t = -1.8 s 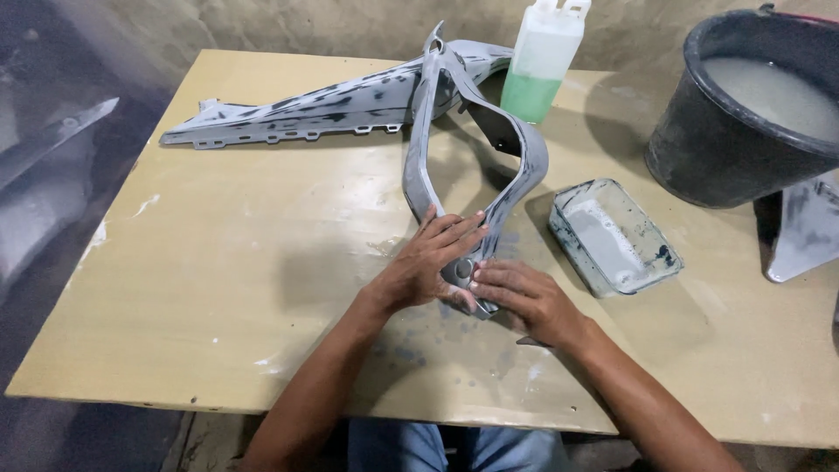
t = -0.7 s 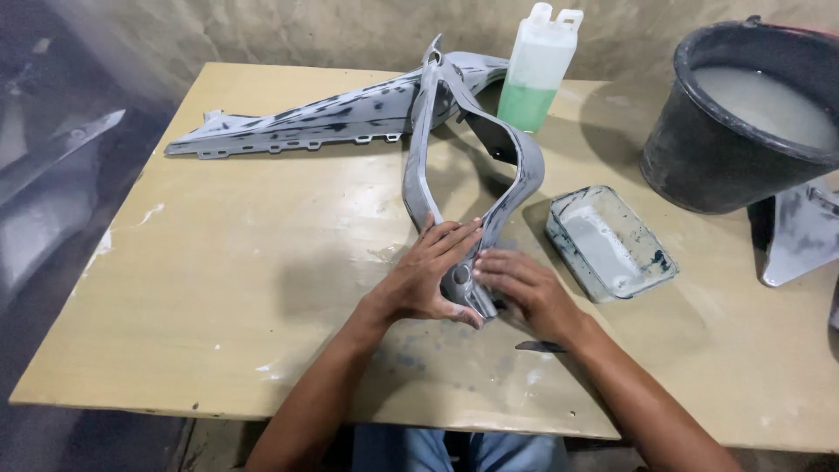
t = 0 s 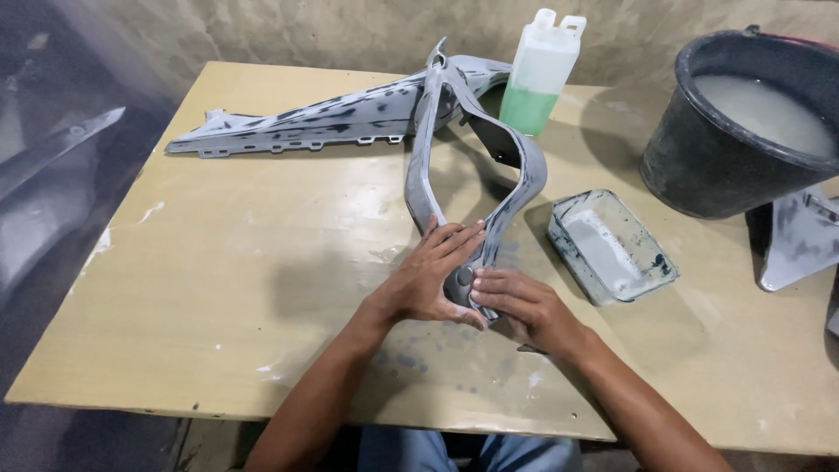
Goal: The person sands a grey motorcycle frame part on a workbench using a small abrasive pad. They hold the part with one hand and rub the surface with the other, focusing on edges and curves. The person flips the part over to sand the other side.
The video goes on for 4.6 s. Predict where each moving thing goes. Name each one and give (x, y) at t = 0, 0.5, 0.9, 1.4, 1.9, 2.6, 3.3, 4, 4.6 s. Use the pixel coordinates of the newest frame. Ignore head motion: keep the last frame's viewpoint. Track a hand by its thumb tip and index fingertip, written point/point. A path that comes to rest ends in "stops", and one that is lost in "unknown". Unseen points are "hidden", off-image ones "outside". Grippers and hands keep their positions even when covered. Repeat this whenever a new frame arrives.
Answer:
small abrasive pad: (476, 281) (479, 265) (483, 265) (483, 268) (477, 263) (471, 264) (468, 265) stops
left hand: (482, 329)/(486, 232) (485, 329)/(489, 232) (486, 327)/(488, 231) (487, 329)/(486, 229) (485, 324)/(483, 229) (481, 322)/(483, 228) (482, 317)/(468, 214) (447, 247)/(463, 222) (447, 247)/(459, 218)
right hand: (497, 299)/(474, 298) (492, 290)/(480, 282) (485, 282)/(481, 266) (479, 275)/(489, 263) (474, 264)/(484, 263) (470, 267)/(480, 263) (467, 267)/(478, 266) (465, 275)/(479, 269) (466, 286)/(479, 280)

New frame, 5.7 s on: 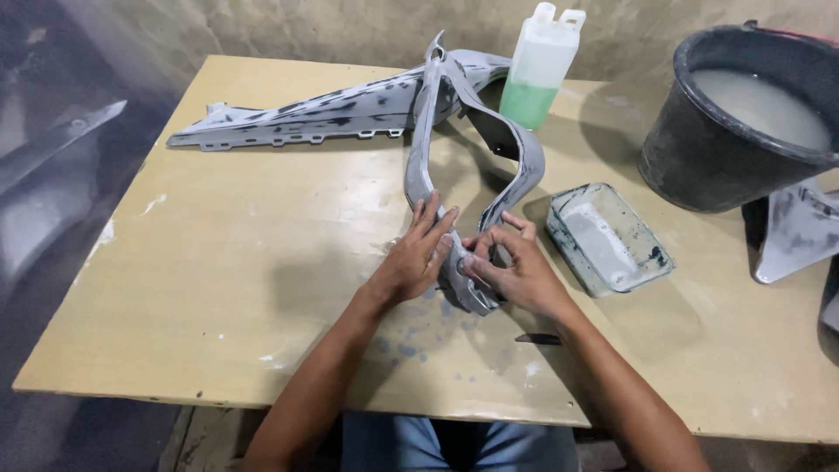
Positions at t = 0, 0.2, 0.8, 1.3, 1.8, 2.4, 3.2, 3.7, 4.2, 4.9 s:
small abrasive pad: (467, 260) (467, 247) (470, 269) (475, 257) (474, 249) (480, 233) (486, 251) (479, 249) (475, 260) (483, 249)
left hand: (446, 241)/(457, 209) (447, 242)/(457, 211) (447, 242)/(457, 211) (446, 241)/(456, 211) (447, 241)/(456, 211) (452, 242)/(456, 211) (451, 243)/(455, 214) (458, 247)/(453, 220) (454, 245)/(456, 228) (454, 241)/(455, 211)
right hand: (463, 267)/(477, 264) (469, 260)/(479, 253) (467, 283)/(483, 273) (470, 268)/(486, 259) (469, 253)/(485, 249) (489, 249)/(473, 225) (500, 271)/(484, 250) (492, 265)/(478, 252) (485, 275)/(468, 265) (495, 272)/(474, 254)

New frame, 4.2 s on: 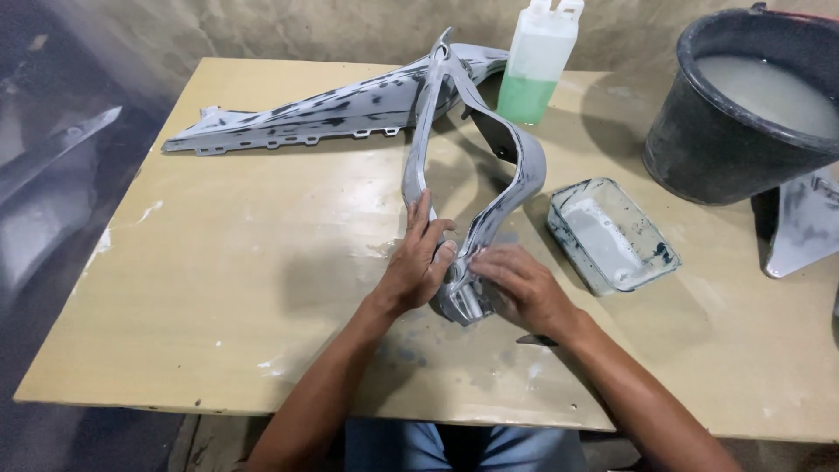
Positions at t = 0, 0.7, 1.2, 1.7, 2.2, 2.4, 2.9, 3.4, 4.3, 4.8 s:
small abrasive pad: (473, 261) (481, 251) (463, 280) (485, 252) (466, 281) (478, 265) (469, 275) (477, 269) (483, 255) (464, 279)
left hand: (452, 247)/(454, 229) (452, 242)/(453, 211) (451, 242)/(450, 209) (449, 242)/(447, 207) stops
right hand: (485, 277)/(467, 266) (495, 274)/(473, 256) (472, 308)/(455, 290) (491, 282)/(476, 261) (480, 307)/(460, 293) (482, 293)/(471, 272) (476, 301)/(461, 284) (482, 299)/(470, 278) (484, 280)/(473, 261) (469, 309)/(454, 292)

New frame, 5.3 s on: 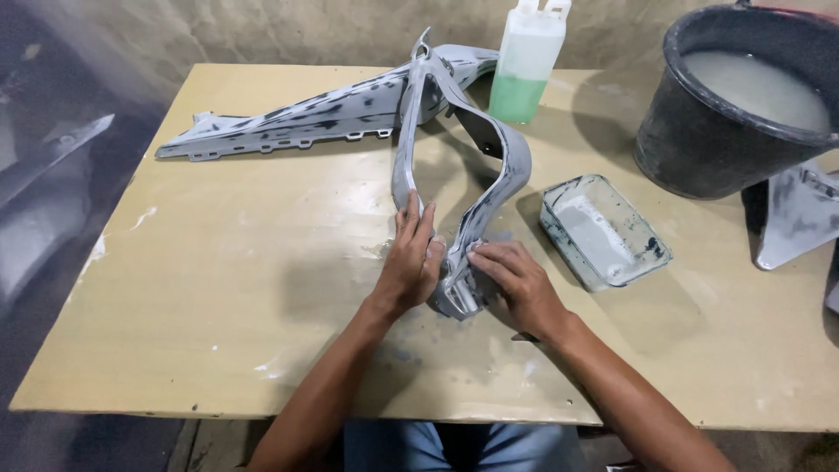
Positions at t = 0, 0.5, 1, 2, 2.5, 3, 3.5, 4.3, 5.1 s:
grey motorcycle frame part with large opening: (459, 180) (460, 179) (456, 178) (460, 181) (462, 182) (462, 183) (462, 184) (456, 190) (408, 210)
small abrasive pad: (473, 249) (456, 277) (477, 241) (475, 242) (458, 269) (469, 245) (478, 247) (548, 196) (568, 212)
left hand: (439, 242)/(434, 207) (437, 243)/(432, 207) (446, 242)/(433, 207) (439, 243)/(432, 207) (432, 236)/(438, 211) (431, 236)/(439, 217) (415, 232)/(416, 195) (434, 280)/(447, 234) (491, 278)/(467, 247)
right hand: (477, 279)/(466, 255) (460, 308)/(447, 290) (491, 271)/(469, 248) (484, 270)/(469, 247) (470, 288)/(450, 279) (481, 269)/(461, 253) (491, 265)/(471, 251) (558, 218)/(546, 192) (580, 225)/(562, 210)

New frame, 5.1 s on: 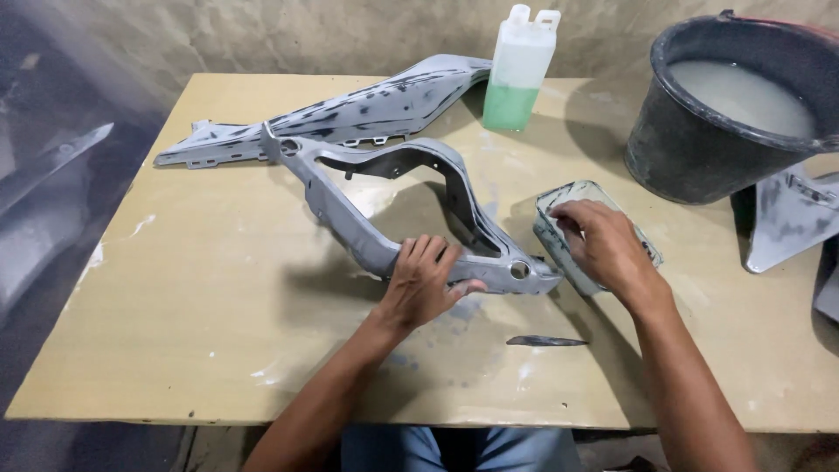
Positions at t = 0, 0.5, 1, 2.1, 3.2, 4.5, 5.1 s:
grey motorcycle frame part with large opening: (400, 216) (391, 219) (385, 224) (385, 225) (385, 225) (397, 230) (394, 233)
small abrasive pad: (557, 216) (499, 243) (483, 239) (481, 226) (461, 236) (484, 220) (479, 225)
left hand: (482, 282)/(459, 252) (451, 282)/(426, 254) (459, 278)/(428, 265) (453, 276)/(422, 257) (443, 284)/(415, 250) (443, 283)/(394, 205) (447, 294)/(439, 228)
right hand: (568, 229)/(551, 214) (506, 269)/(491, 247) (488, 264)/(472, 242) (490, 260)/(475, 230) (469, 260)/(454, 240) (488, 270)/(476, 228) (493, 253)/(474, 231)

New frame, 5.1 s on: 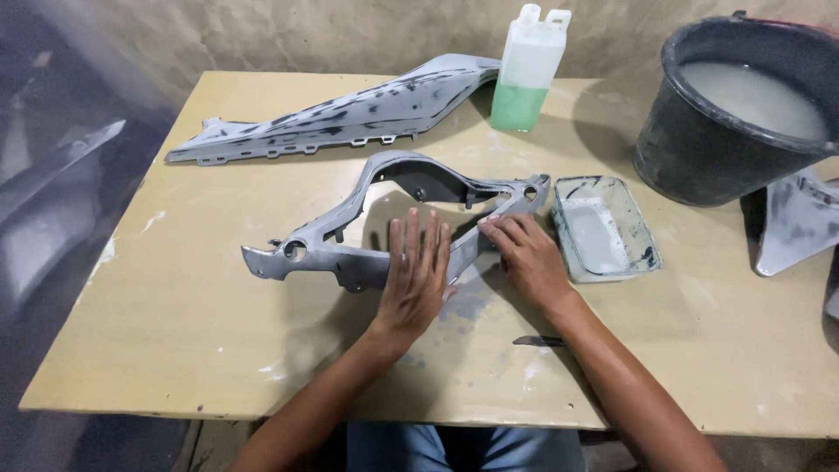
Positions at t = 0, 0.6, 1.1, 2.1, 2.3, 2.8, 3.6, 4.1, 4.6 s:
small abrasive pad: (486, 220) (488, 220) (482, 213) (481, 202) (455, 232) (498, 187) (507, 188) (477, 222) (487, 206)
left hand: (451, 289)/(446, 222) (422, 219)/(357, 174) (438, 273)/(381, 184) (440, 267)/(390, 194) (439, 265)/(391, 196) (442, 271)/(395, 196) (461, 268)/(461, 227) (444, 274)/(435, 225) (447, 277)/(442, 213)
right hand: (500, 248)/(481, 226) (502, 258)/(482, 225) (498, 237)/(477, 220) (488, 226)/(472, 209) (459, 255)/(450, 236) (512, 205)/(492, 193) (519, 230)/(503, 192) (486, 265)/(471, 227) (489, 231)/(483, 204)

